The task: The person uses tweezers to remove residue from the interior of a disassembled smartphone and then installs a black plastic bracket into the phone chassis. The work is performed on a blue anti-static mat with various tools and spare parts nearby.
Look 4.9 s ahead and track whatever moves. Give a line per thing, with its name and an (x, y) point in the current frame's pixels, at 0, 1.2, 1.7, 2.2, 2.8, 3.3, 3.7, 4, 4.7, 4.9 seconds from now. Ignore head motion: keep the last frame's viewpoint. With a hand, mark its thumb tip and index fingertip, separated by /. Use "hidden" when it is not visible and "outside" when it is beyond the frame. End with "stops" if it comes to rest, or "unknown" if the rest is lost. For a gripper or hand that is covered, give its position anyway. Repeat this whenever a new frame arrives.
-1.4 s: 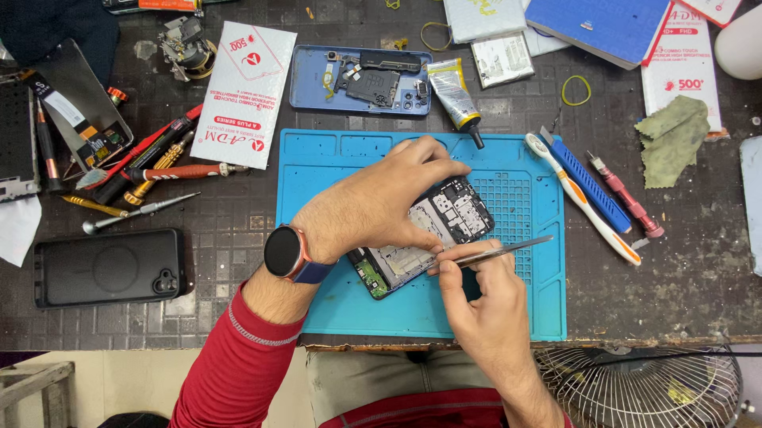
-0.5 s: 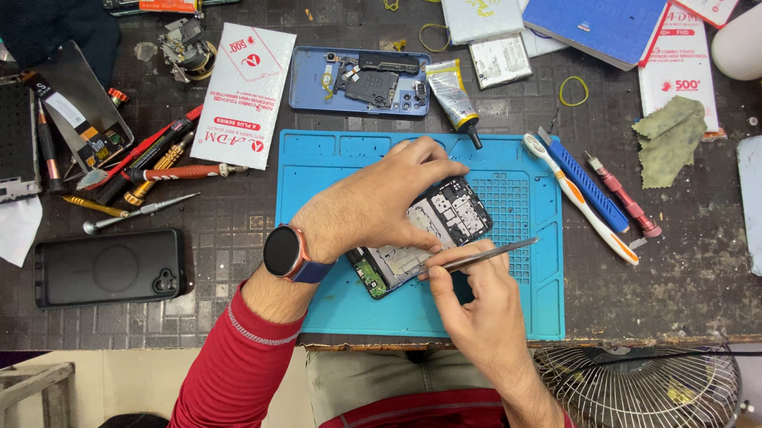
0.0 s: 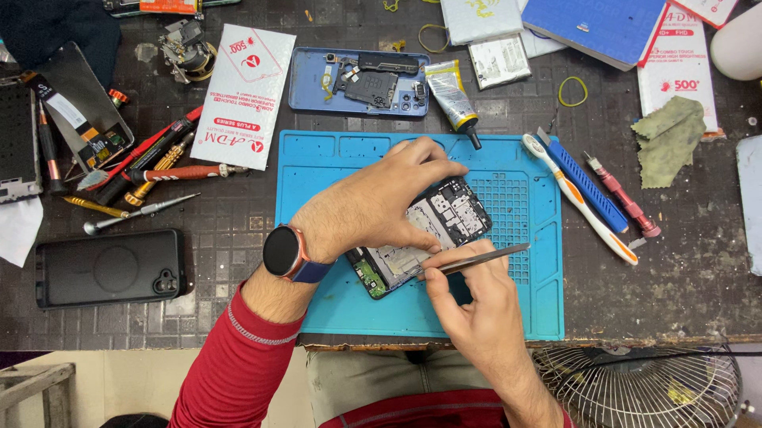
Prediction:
metal tweezers: (472, 260) (462, 273) (467, 274) (461, 273) (458, 279) (456, 276) (453, 278) (462, 277) stops
right hand: (432, 273)/(432, 263) (422, 282)/(421, 272) (430, 279)/(426, 274) (427, 278)/(431, 271) (422, 282)/(427, 277) (421, 282)/(424, 276) (416, 283)/(420, 278) (424, 279)/(431, 274) stops

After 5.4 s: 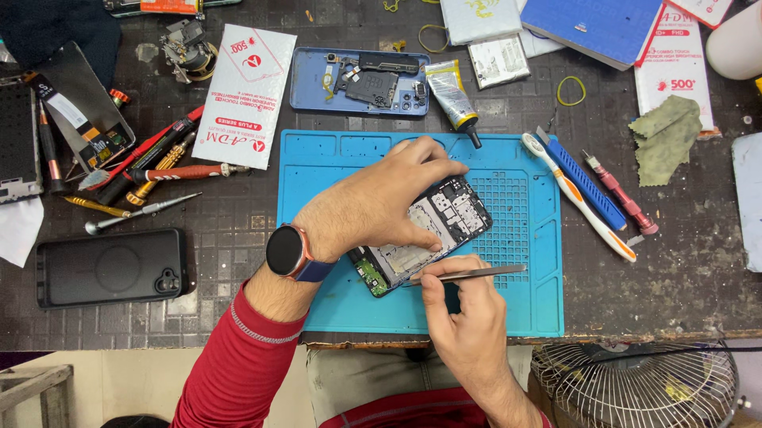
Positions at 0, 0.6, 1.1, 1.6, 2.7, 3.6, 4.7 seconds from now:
metal tweezers: (467, 276) (461, 276) (470, 273) (470, 271) (478, 270) (484, 268) (494, 266)
right hand: (426, 277)/(430, 273) (423, 277)/(430, 275) (431, 272)/(436, 271) (430, 272)/(436, 269) (439, 267)/(443, 268) (444, 264)/(446, 264) (454, 258)/(455, 260)

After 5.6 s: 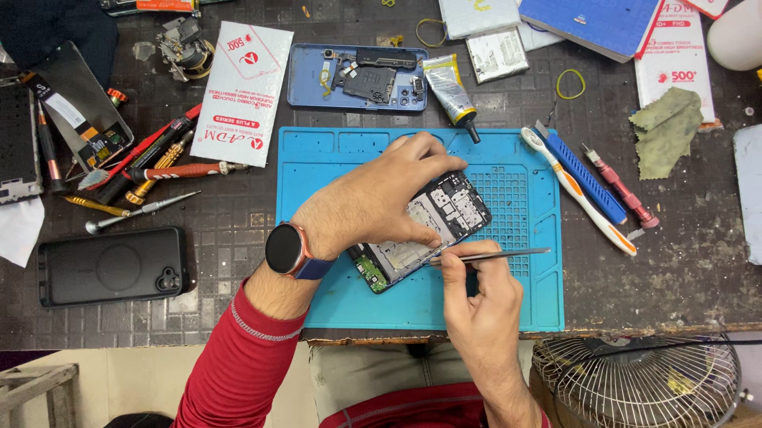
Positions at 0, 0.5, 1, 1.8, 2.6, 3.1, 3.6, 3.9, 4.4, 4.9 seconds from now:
metal tweezers: (488, 256) (499, 259) (494, 258) (492, 255) (502, 256) (532, 221) (518, 226) stops
right hand: (448, 254)/(450, 255) (459, 256)/(463, 253) (454, 256)/(459, 253) (453, 250)/(456, 251) (461, 248)/(464, 249) (486, 227)/(487, 217) (473, 232)/(477, 230) stops

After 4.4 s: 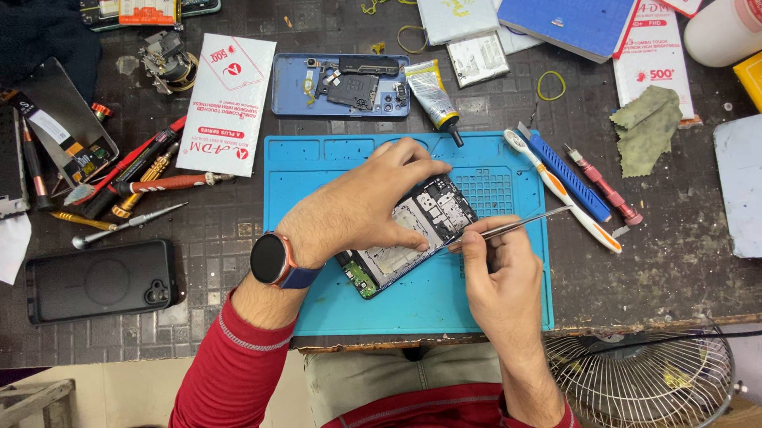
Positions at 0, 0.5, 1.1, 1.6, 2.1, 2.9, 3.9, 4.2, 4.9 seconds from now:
metal tweezers: (510, 226) (511, 225) (518, 227) (518, 227) (519, 225) (522, 228) outside outside (633, 43)
left hand: (422, 252)/(446, 167) (420, 252)/(447, 168) (421, 252)/(448, 167) (421, 252)/(447, 166) (421, 251)/(448, 166) (419, 250)/(446, 166) (421, 214)/(445, 180) (421, 209)/(443, 174) (414, 210)/(439, 181)
right hand: (468, 233)/(471, 230) (465, 235)/(471, 231) (469, 230)/(472, 227) (475, 228)/(476, 228) (473, 227)/(476, 229) (476, 227)/(478, 228) (660, 141)/(651, 111) (639, 52)/(637, 48) (600, 86)/(610, 73)

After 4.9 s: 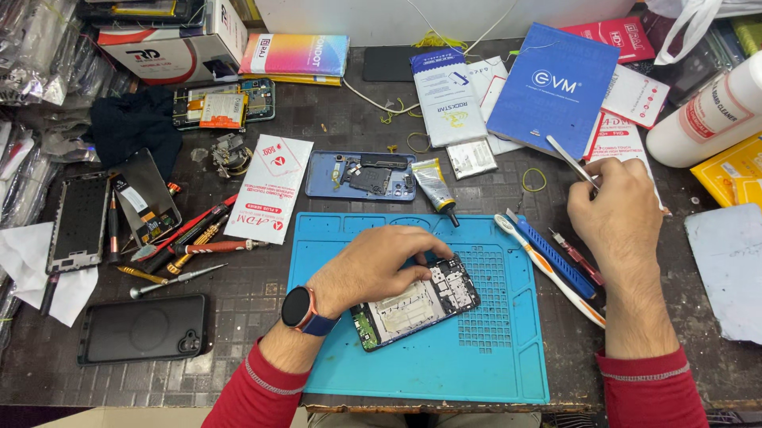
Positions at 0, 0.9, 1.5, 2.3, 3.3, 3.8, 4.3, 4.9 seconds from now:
disassembled smartphone chassis: (416, 302) (415, 309) (408, 313) (405, 324) (434, 277) (425, 310) (440, 301) (455, 275)
metal tweezers: (574, 164) (554, 193) stops
left hand: (426, 279)/(448, 256) (420, 275)/(433, 245) (433, 294)/(424, 247) (424, 258)/(389, 261) (397, 220)/(418, 212) (409, 262)/(390, 252) (432, 255)/(423, 238) (436, 276)/(437, 242)
right hand: (584, 184)/(591, 174) (551, 177)/(556, 180) (523, 213)/(534, 207) (513, 206)/(519, 201) (525, 189)/(529, 187) (511, 195)/(516, 191) (466, 259)/(463, 228) (459, 256)/(460, 220)

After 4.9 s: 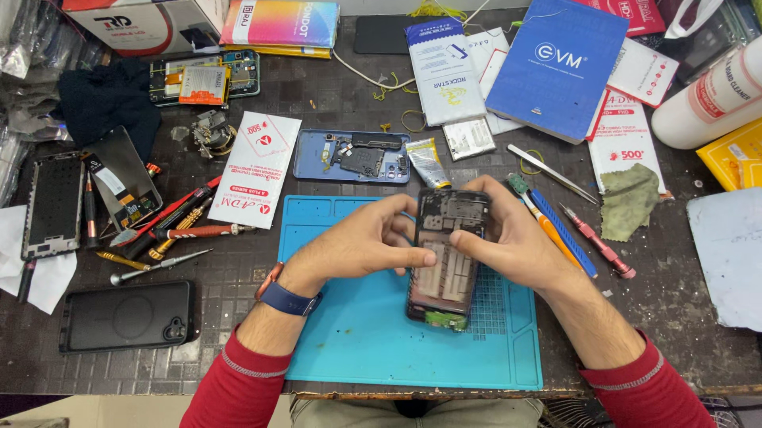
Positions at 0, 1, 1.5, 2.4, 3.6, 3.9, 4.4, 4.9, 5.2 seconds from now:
disassembled smartphone chassis: (448, 259) (394, 262) (396, 263) (397, 264) (402, 262) (402, 262) (404, 261) (408, 263) (408, 268)
left hand: (428, 261)/(429, 226) (396, 262)/(407, 233) (397, 264)/(405, 235) (398, 266)/(404, 238) (424, 282)/(400, 242) (423, 282)/(402, 241) (425, 280)/(402, 243) (427, 287)/(407, 240) (429, 292)/(418, 242)
right hand: (452, 240)/(453, 203) (454, 269)/(445, 258) (449, 281)/(450, 271) (447, 282)/(450, 274) (444, 294)/(449, 285) (441, 299)/(449, 283) (436, 293)/(445, 278) (452, 245)/(458, 234) (461, 218)/(450, 198)

